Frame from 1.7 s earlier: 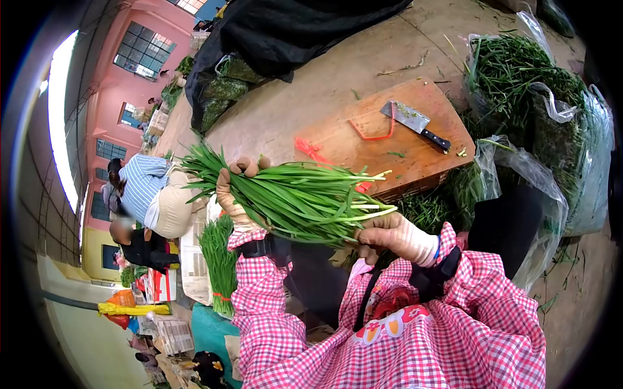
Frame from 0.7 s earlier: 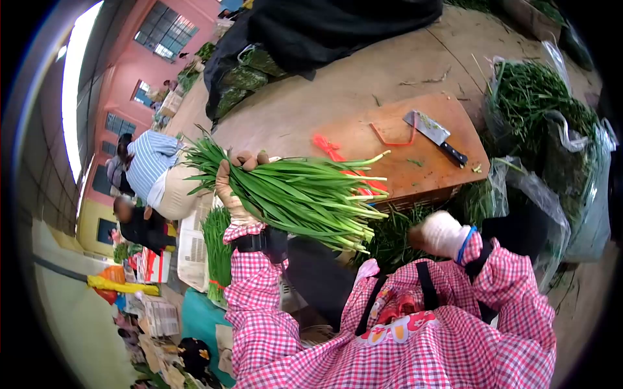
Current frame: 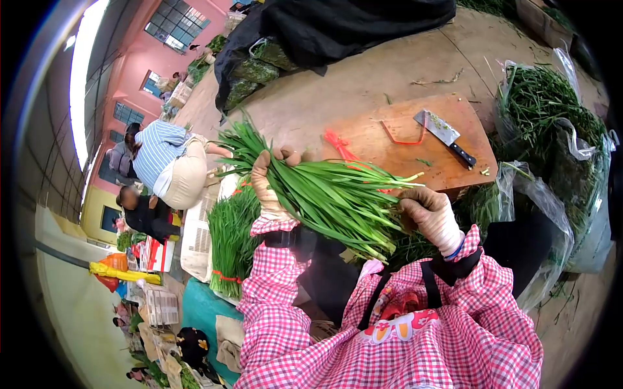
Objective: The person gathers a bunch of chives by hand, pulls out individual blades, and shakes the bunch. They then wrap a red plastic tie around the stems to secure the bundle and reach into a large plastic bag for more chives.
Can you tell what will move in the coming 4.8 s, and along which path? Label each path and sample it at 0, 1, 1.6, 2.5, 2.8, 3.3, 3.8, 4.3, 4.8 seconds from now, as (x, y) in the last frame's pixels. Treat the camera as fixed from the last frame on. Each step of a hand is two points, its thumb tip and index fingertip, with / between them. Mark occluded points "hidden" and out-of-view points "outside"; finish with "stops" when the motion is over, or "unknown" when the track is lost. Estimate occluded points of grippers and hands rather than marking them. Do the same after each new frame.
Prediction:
bunch of green chives: (316, 194) (321, 172) (331, 165) (398, 127) (462, 130) (472, 185) (483, 112) (459, 113) (486, 118)
left hand: (263, 153)/(276, 154) (255, 156)/(269, 154) (271, 145)/(289, 141) (417, 87)/(421, 97) (479, 94)/(462, 103) (416, 118)/(408, 114) (460, 178)/(442, 122) (436, 152)/(429, 119) (458, 172)/(452, 132)
right hand: (403, 203)/(398, 205) (431, 191)/(427, 192) (393, 199)/(389, 196) (437, 181)/(415, 128) (449, 169)/(435, 146) (494, 170)/(473, 147) (459, 117)/(466, 106) (446, 134)/(448, 121) (462, 130)/(463, 125)

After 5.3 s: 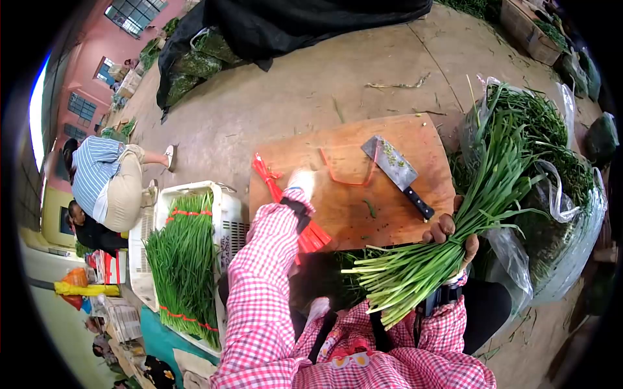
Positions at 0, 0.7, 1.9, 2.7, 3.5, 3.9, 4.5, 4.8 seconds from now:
bunch of green chives: (458, 229) (390, 202) (346, 170) stops
red plastic tie: (349, 184) (346, 193) (344, 202) (354, 187) stops
large clear plastic bag: (501, 263) (501, 263) (501, 263) (501, 263) (480, 284) (479, 286) (484, 271) (482, 268)
left hand: (320, 167)/(314, 177) (332, 184)/(333, 187) (313, 194)/(314, 200) (283, 182)/(294, 182) (512, 282)/(512, 276) (461, 250)/(452, 247) (478, 232)/(468, 224) (482, 228)/(468, 219)
right hand: (477, 237)/(458, 196) (398, 199)/(372, 197) (374, 195)/(376, 176) (441, 307)/(439, 283) (450, 306)/(450, 298) (442, 325)/(439, 314) (450, 249)/(474, 241) (425, 245)/(452, 230)

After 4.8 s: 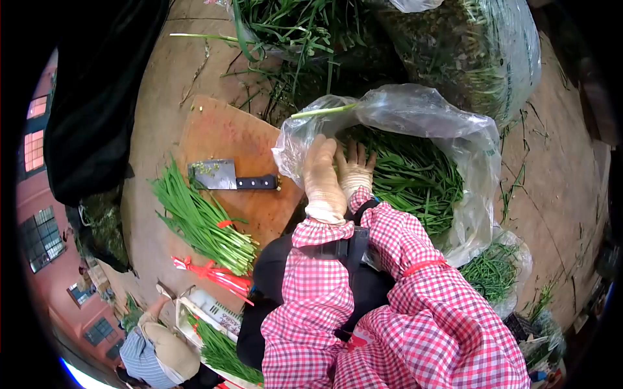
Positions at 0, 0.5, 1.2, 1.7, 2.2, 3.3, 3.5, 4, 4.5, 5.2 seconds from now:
bunch of green chives: (375, 165) (369, 162) (495, 194) (547, 231) (548, 304) (493, 357) outside (299, 332) hidden outside
large clear plastic bag: (394, 165) (400, 168) (424, 170) (424, 170) (424, 170) (424, 170) (424, 170) (443, 199) (394, 143) (394, 143)
left hand: (329, 141)/(320, 135) (327, 141)/(322, 134) (430, 182)/(395, 148) (407, 189)/(402, 167) (350, 228)/(384, 191) (287, 278)/(319, 232) (207, 286)/(237, 240) (148, 315)/(142, 275) outside (225, 381)/(203, 354)
right hand: (332, 180)/(340, 142) (360, 175)/(364, 134) (433, 188)/(446, 151) (398, 236)/(425, 188) (481, 250)/(469, 186) (362, 314)/(355, 253) (403, 277)/(390, 206) (427, 331)/(418, 292) (342, 387)/(243, 360) (299, 301)/(277, 286)

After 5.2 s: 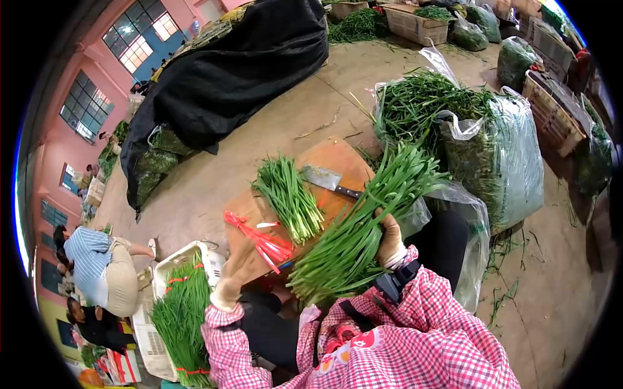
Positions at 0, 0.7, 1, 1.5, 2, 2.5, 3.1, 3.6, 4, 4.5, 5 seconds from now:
bunch of green chives: (368, 224) (311, 124) (310, 137) (302, 142) (227, 249) (195, 293) (192, 313) (210, 301) (194, 287) (197, 291) (208, 284)
left hand: (252, 265)/(250, 240) (317, 149)/(313, 133) (323, 165)/(321, 154) (321, 165)/(321, 143) (231, 239)/(239, 235) (154, 295)/(159, 295) (159, 329)/(166, 323) (139, 292)/(149, 285) (139, 311)/(145, 301) (147, 309)/(152, 299) (156, 310)/(161, 299)
right hand: (380, 212)/(368, 207) (306, 153)/(297, 135) (321, 172)/(314, 157) (312, 169)/(294, 152) (321, 288)/(297, 254) (326, 285)/(330, 280) (274, 305)/(236, 284) (304, 302)/(298, 294) (317, 292)/(303, 269) (255, 280)/(255, 283) (324, 286)/(304, 258)

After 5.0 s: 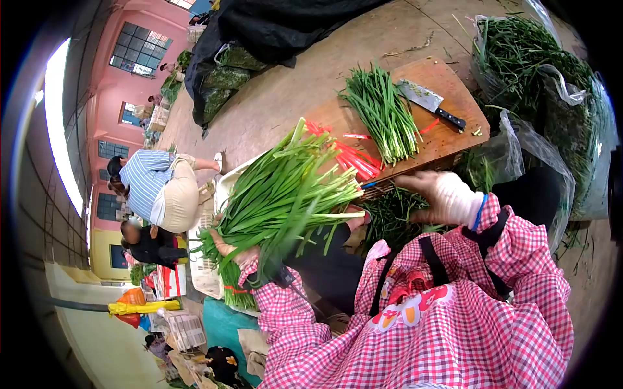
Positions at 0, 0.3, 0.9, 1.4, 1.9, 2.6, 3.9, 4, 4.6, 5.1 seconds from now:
bunch of green chives: (277, 199) (284, 197) (297, 194) (291, 189) (288, 181) (280, 169) (290, 163) (289, 162) (277, 165) (277, 168)
left hand: (211, 228)/(218, 216) (215, 222)/(227, 211) (223, 217)/(236, 202) (219, 219)/(232, 204) (213, 219)/(221, 207) (213, 216)/(222, 204) (213, 201)/(222, 188) (214, 200)/(222, 188) (199, 193)/(215, 172) (201, 198)/(210, 184)
right hand: (417, 221)/(402, 181) (350, 210)/(338, 191) (417, 172)/(407, 166) (380, 201)/(372, 187) (378, 170)/(359, 166) (354, 196)/(341, 185) (361, 185)/(350, 191) (361, 184)/(352, 192) (419, 234)/(421, 237) (378, 215)/(376, 194)

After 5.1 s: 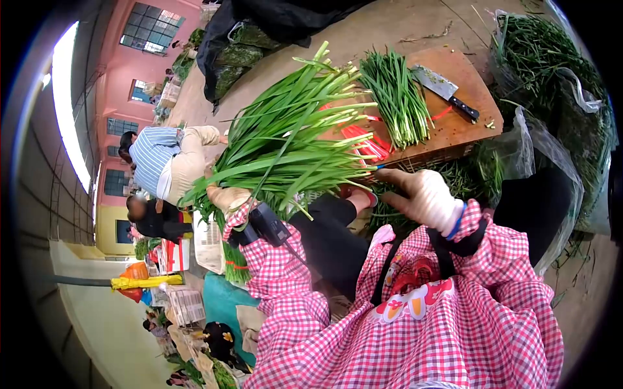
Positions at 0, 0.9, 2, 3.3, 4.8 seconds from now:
bunch of green chives: (284, 144) (282, 136) (311, 127) (305, 135) (308, 142)
left hand: (205, 171)/(216, 158) (208, 167)/(219, 158) (228, 157)/(239, 148) (225, 175)/(237, 164) (235, 178)/(245, 165)
right hand: (383, 196)/(383, 176) (414, 227)/(407, 210) (354, 190)/(353, 183) (428, 221)/(420, 204) (395, 185)/(398, 176)

